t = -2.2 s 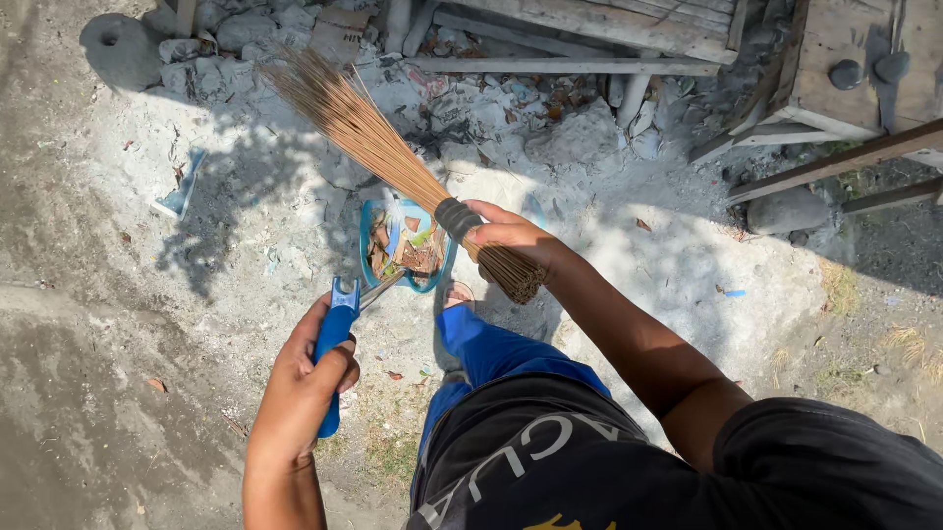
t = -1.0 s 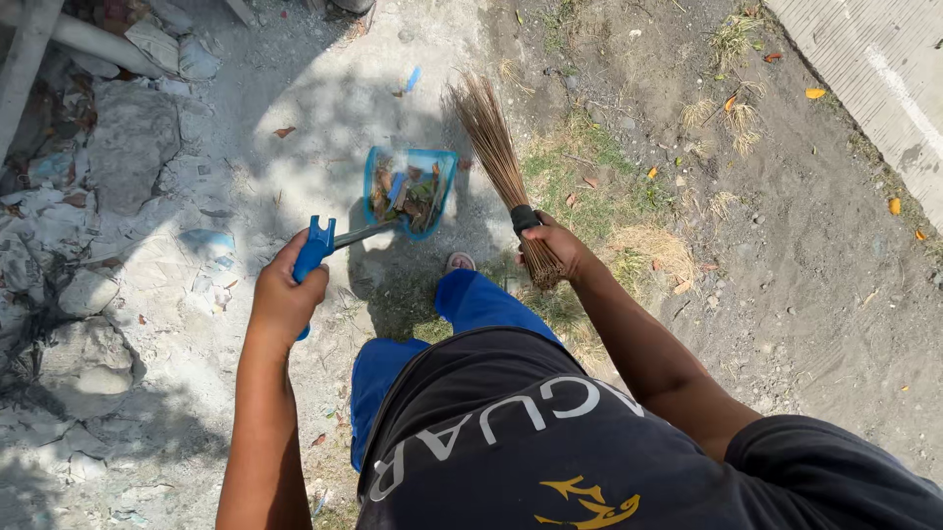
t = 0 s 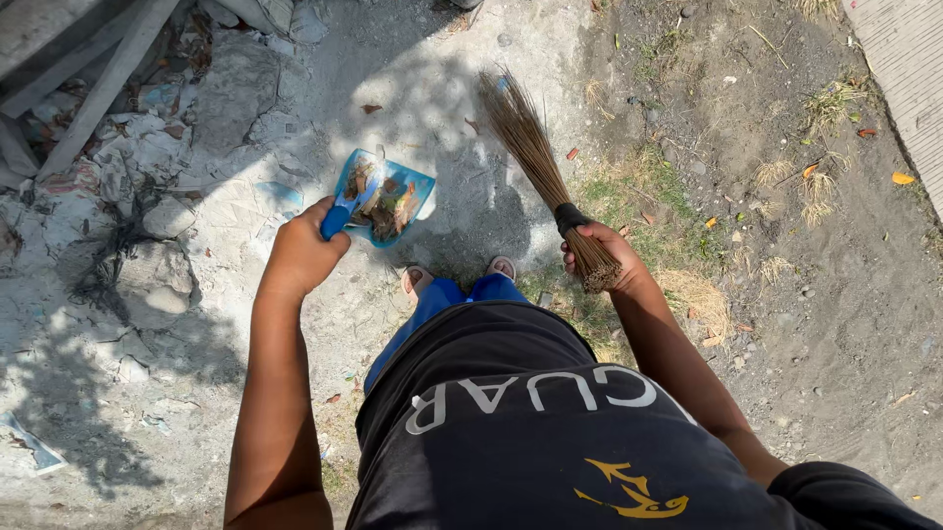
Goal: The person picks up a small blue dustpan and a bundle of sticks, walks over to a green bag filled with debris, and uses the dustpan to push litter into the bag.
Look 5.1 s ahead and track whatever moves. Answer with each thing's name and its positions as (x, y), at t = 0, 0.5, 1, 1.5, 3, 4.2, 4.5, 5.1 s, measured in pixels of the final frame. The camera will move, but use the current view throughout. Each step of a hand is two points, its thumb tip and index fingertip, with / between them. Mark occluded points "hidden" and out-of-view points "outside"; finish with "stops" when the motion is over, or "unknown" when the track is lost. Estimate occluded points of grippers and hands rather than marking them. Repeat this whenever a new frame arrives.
blue long-handled dustpan: (376, 202) (343, 203) (312, 199) (300, 200) (267, 266) (272, 280) (269, 297) (251, 322)
brown stick bundle broom: (550, 184) (488, 203) (470, 145) (424, 159) (345, 176) (370, 170) (348, 206) (417, 203)
left hand: (341, 237)/(332, 199) (303, 216)/(294, 184) (278, 192)/(275, 166) (277, 168)/(277, 151) (239, 259)/(230, 239) (246, 291)/(234, 268) (239, 301)/(230, 280) (229, 363)/(225, 330)
right hand: (578, 232)/(564, 241) (518, 241)/(514, 230) (481, 179)/(482, 169) (459, 186)/(454, 179) (374, 178)/(376, 172) (406, 184)/(407, 171) (374, 215)/(383, 210) (452, 231)/(456, 208)

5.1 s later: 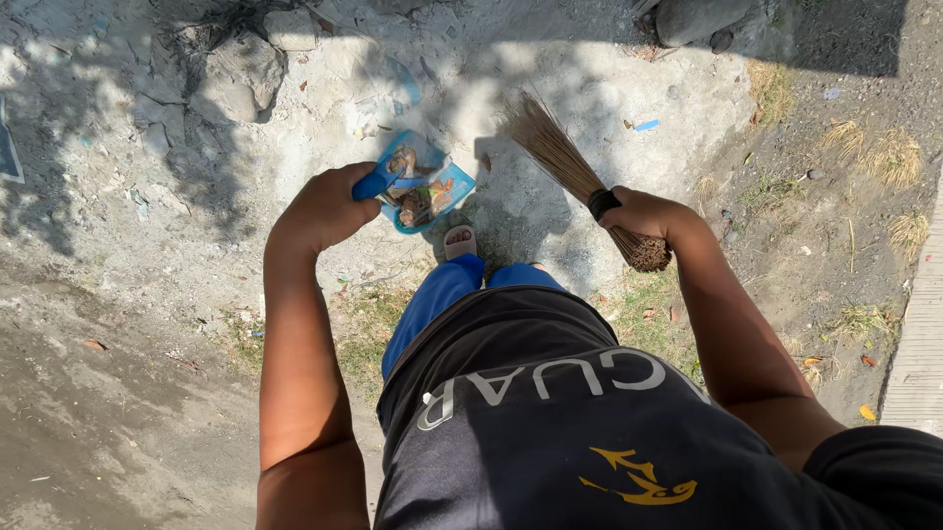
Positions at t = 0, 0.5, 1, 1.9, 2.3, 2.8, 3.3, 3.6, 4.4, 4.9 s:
blue long-handled dustpan: (413, 184) (420, 203) (577, 187) (802, 327) (854, 342) (922, 343) outside outside (937, 275) outside
brown stick bundle broom: (584, 181) (537, 221) (659, 200) (696, 395) (752, 407) (788, 421) (854, 400) (856, 382) (856, 340) (846, 393)
left hand: (375, 206)/(381, 174) (402, 217)/(406, 189) (517, 219)/(525, 174) (772, 294)/(779, 265) (840, 314)/(846, 290) (897, 303)/(909, 291) outside outside (908, 322)/(894, 285) (933, 331)/(924, 299)
right hand: (602, 225)/(607, 207) (581, 261)/(573, 239) (660, 261)/(642, 258) (703, 387)/(691, 383) (729, 427)/(713, 419) (783, 417)/(770, 412) (849, 434)/(831, 430) (869, 415)/(852, 418) (858, 370)/(835, 374) (846, 421)/(830, 424)

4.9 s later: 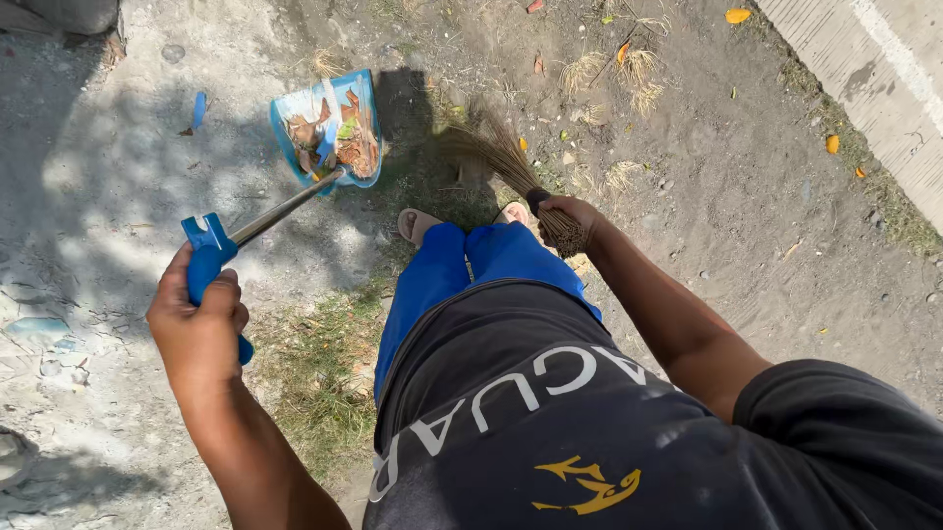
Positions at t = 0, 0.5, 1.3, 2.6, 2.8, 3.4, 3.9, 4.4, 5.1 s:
blue long-handled dustpan: (324, 159) (460, 111) (594, 90) (705, 30) (746, 16) (835, 21) (815, 47) (804, 66) (780, 74)
brown stick bundle broom: (519, 177) (577, 188) (658, 185) (732, 70) (778, 55) (867, 51) (881, 27) (882, 4) outside
left hand: (229, 274)/(203, 239) (356, 176)/(338, 138) (558, 144)/(568, 109) (670, 101)/(661, 64) (714, 94)/(696, 61) (806, 102)/(786, 72) (804, 119)/(777, 96) (797, 122)/(771, 100) (787, 112)/(761, 90)
right hand: (541, 205)/(538, 217) (586, 222)/(581, 233) (648, 210)/(641, 217) (746, 94)/(735, 106) (821, 97)/(802, 102) (890, 80)/(870, 88) (886, 55)/(868, 59) (914, 51)/(897, 30) (891, 20)/outside

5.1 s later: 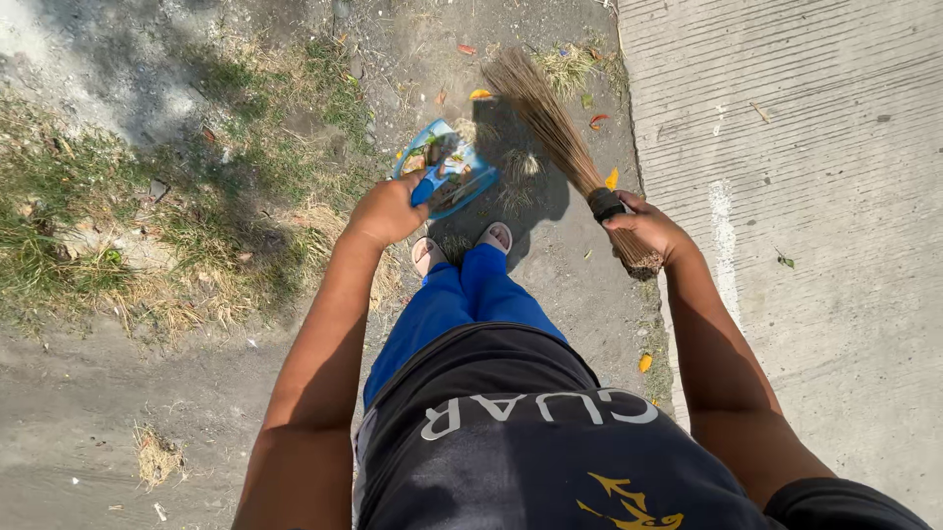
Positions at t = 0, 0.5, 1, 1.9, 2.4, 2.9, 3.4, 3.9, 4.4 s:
blue long-handled dustpan: (443, 171) (377, 216) (362, 228) (293, 286) (315, 270) (298, 264) (291, 272) (319, 265) (290, 244)
brown stick bundle broom: (575, 162) (502, 210) (473, 207) (408, 250) (493, 208) (419, 279) (410, 271) (388, 277) (402, 238)
left hand: (424, 208)/(426, 175) (366, 255)/(358, 224) (353, 256)/(348, 226) (324, 328)/(311, 296) (342, 331)/(335, 294) (322, 305)/(323, 271) (275, 316)/(296, 288) (338, 297)/(333, 280) (307, 248)/(306, 245)
right hand: (606, 226)/(607, 197) (550, 239)/(543, 224) (499, 238)/(505, 220) (448, 257)/(449, 243) (506, 253)/(516, 228) (461, 303)/(462, 285) (444, 289)/(450, 285) (410, 291)/(421, 295) (437, 254)/(442, 262)

